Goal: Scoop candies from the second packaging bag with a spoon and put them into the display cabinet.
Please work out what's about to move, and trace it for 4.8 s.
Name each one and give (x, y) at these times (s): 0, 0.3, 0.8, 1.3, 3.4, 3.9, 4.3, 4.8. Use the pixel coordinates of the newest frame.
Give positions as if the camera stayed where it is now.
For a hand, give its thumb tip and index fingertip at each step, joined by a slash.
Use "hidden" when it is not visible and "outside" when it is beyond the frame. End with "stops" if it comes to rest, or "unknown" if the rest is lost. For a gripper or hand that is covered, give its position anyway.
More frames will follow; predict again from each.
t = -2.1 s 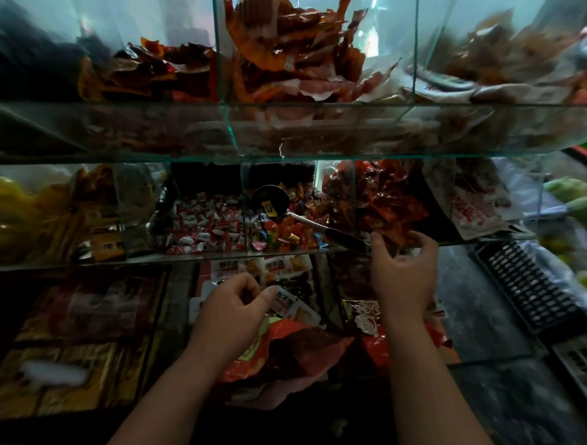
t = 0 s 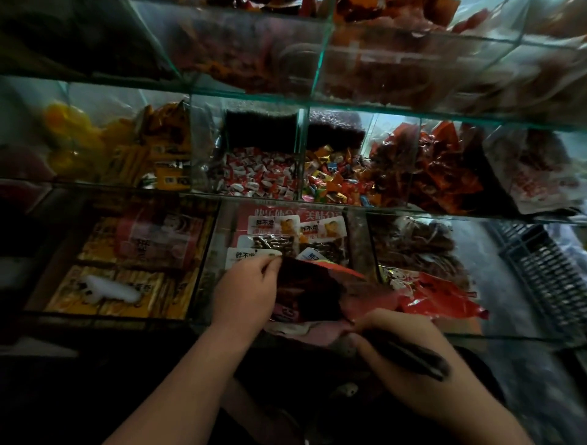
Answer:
metal ladle with black handle: (371, 335) (368, 324) (333, 301) (326, 296) (410, 240) (374, 196) (379, 228) (386, 281)
open red candy bag: (316, 301) (308, 304) (306, 283) (290, 281) (333, 289) (333, 289) (333, 289) (311, 288)
scoop of candies with white stick packet: hidden hidden hidden hidden (334, 205) (333, 194) (333, 187) (333, 187)
left hand: (277, 255)/(282, 266) (256, 286)/(261, 294) (264, 274)/(267, 282) (255, 277)/(259, 281) (326, 210)/(319, 196) (350, 170)/(344, 151) (292, 259)/(291, 250) (267, 288)/(273, 248)
right hand: (350, 343)/(348, 337) (345, 325)/(342, 318) (318, 305)/(312, 299) (311, 290)/(313, 297) (447, 235)/(451, 241) (366, 198)/(364, 196) unknown

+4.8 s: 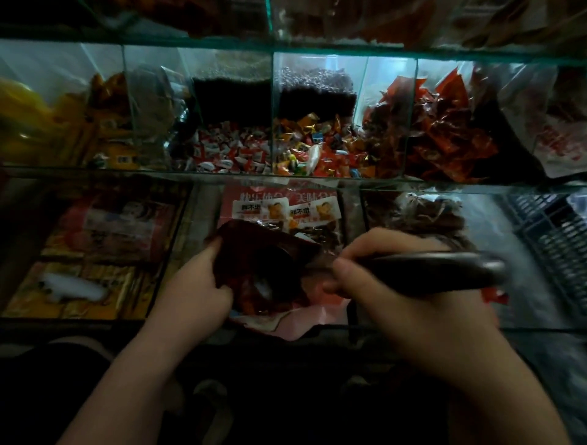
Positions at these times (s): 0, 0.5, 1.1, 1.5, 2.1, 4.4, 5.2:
metal ladle with black handle: (362, 269) (301, 276) (335, 267) (357, 265) (380, 262) (305, 288) (268, 288)
open red candy bag: (280, 280) (257, 278) (272, 287) (280, 287) (285, 290) (260, 280) (250, 260)
scoop of orange, blue and white candies: hidden hidden (242, 292) (265, 286) (276, 257) (329, 149) (329, 149)
left hand: (231, 282)/(238, 232) (232, 298)/(238, 230) (234, 302)/(238, 237) (234, 278)/(219, 238) (274, 268)/(259, 242) (219, 281)/(223, 255) (225, 303)/(211, 243)
right hand: (342, 265)/(336, 273) (280, 265)/(280, 278) (338, 234)/(327, 251) (354, 228)/(349, 246) (362, 217)/(354, 255) (283, 296)/(280, 295) (244, 280)/(245, 287)

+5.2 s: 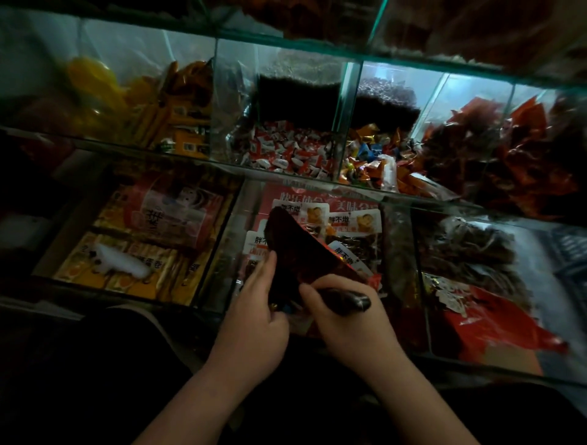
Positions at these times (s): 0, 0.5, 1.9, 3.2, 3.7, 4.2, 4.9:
metal ladle with black handle: (326, 297) (361, 308) (484, 320) hidden (443, 299) (346, 294) (328, 302)
open red candy bag: (307, 266) (309, 276) (350, 303) (350, 303) (329, 286) (320, 279) (307, 274)
scoop of blue and white candies: hidden (279, 294) (346, 247) hidden hidden hidden hidden
left hand: (276, 304)/(270, 242) (264, 302)/(261, 238) (333, 261)/(316, 233) (372, 186)/(368, 156) (279, 282)/(279, 259) (272, 286)/(296, 237) (271, 291)/(283, 230)
right hand: (302, 286)/(302, 293) (339, 287)/(335, 303) (453, 323)/(471, 307) unknown

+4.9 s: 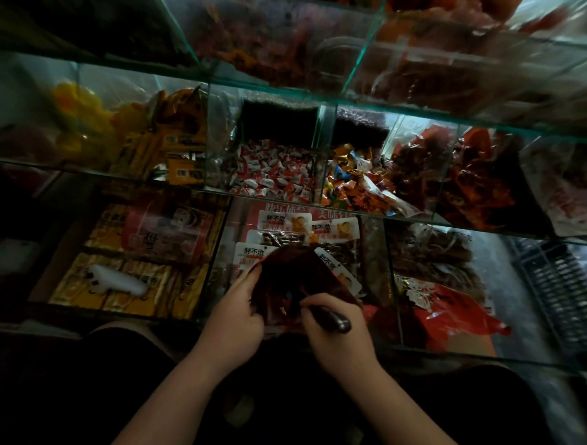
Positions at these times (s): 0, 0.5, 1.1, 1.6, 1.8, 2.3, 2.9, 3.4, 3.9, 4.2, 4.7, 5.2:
metal ladle with black handle: (316, 311) (356, 304) (424, 312) (491, 272) (497, 234) (430, 193) (377, 301) (356, 335) (357, 216) (318, 259) (302, 260) (291, 269)
open red candy bag: (298, 289) (306, 299) (330, 308) (330, 308) (330, 308) (330, 308) (309, 303) (324, 308) (346, 274) (327, 297) (317, 270) (304, 290)
scoop of red and white candies: hidden (278, 302) (310, 290) (362, 225) (391, 177) hidden hidden hidden hidden hidden hidden hidden
left hand: (267, 304)/(275, 252) (265, 308)/(273, 254) (313, 289)/(299, 256) (355, 223)/(342, 198) (380, 178)/(368, 158) (353, 195)/(357, 187) (277, 263)/(276, 238) (315, 262)/(314, 253) (300, 229)/(293, 244) (298, 318)/(300, 329) (275, 259)/(275, 263) (294, 288)/(299, 290)
right hand: (302, 312)/(295, 311) (346, 295)/(345, 287) (425, 305)/(422, 299) (491, 261)/(492, 252) (498, 220)/(498, 215) (418, 200)/(416, 185) (362, 310)/(357, 296) (333, 330)/(342, 338) (368, 211)/(372, 236) (332, 246)/(330, 245) (367, 266)/(365, 278) (310, 289)/(310, 264)

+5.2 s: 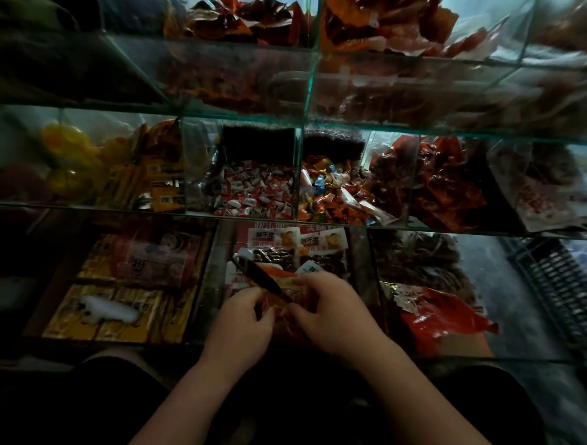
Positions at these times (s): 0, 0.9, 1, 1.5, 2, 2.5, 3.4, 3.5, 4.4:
metal ladle with black handle: (271, 284) (323, 289) (340, 307) (354, 309) (362, 321) (363, 320) (453, 328) (457, 324) (414, 229)
open red candy bag: (284, 305) (292, 308) (296, 309) (309, 304) (316, 305) (309, 307) (311, 319) stops
scoop of pink candies: hidden hidden hidden hidden (293, 324) (286, 323) (344, 293) (347, 288) (344, 173)
left hand: (275, 303)/(280, 304) (263, 322)/(254, 328) (269, 316)/(262, 325) (270, 311)/(264, 321) (278, 303)/(274, 317) (261, 307)/(261, 312) (328, 288)/(313, 262) (330, 282)/(316, 255) (310, 242)/(306, 226)
right hand: (289, 304)/(288, 278) (306, 292)/(319, 286) (324, 304)/(328, 303) (343, 306)/(346, 307) (368, 295)/(364, 322) (363, 297)/(365, 322) (464, 314)/(460, 328) (472, 313)/(468, 330) (405, 230)/(403, 220)

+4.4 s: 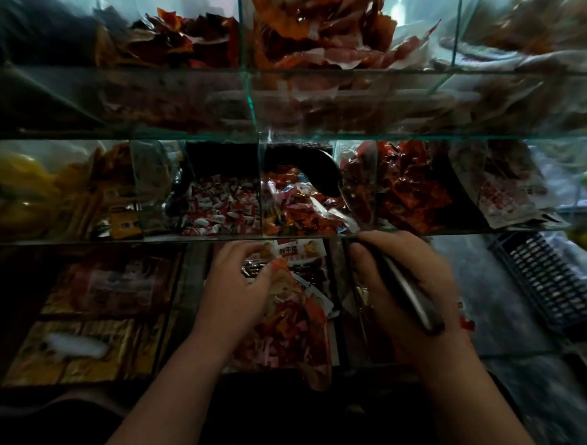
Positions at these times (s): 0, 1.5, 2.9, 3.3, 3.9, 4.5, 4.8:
metal ladle with black handle: (367, 243) (295, 362) (313, 335) (309, 336) (320, 329) (313, 327) (333, 326)
open red candy bag: (284, 326) (280, 312) (276, 323) (270, 327) (271, 324) (253, 321) (250, 321)
scoop of mixed wrapped candies: hidden hidden hidden hidden (252, 327) (237, 318) (246, 316)
left hand: (273, 260)/(267, 244) (228, 317)/(226, 328) (232, 311)/(222, 321) (226, 335)/(224, 329) (221, 312)/(226, 316) (203, 310)/(214, 311) (238, 330)/(242, 312)
right hand: (358, 245)/(356, 235) (284, 381)/(270, 357) (303, 343)/(297, 335) (297, 337)/(293, 341) (323, 317)/(313, 322) (327, 311)/(319, 315) (348, 307)/(337, 318)

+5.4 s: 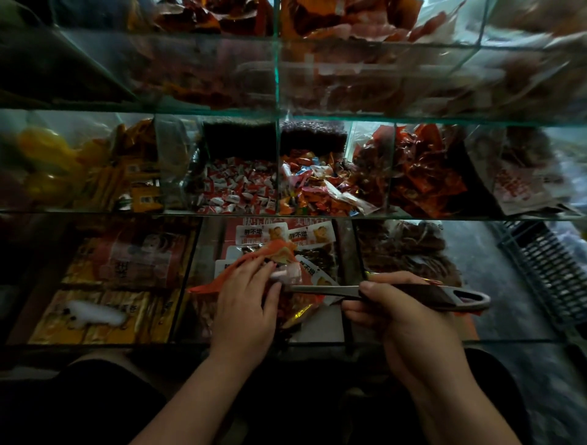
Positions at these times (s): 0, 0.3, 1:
metal ladle with black handle: (362, 293) (412, 238) (373, 205)
scoop of mixed wrapped candies: (283, 274) (323, 206) hidden
left hand: (276, 279)/(271, 261) (312, 213)/(310, 193) (286, 223)/(280, 192)
right hand: (358, 287)/(367, 284) (413, 231)/(421, 226) (365, 205)/(369, 200)

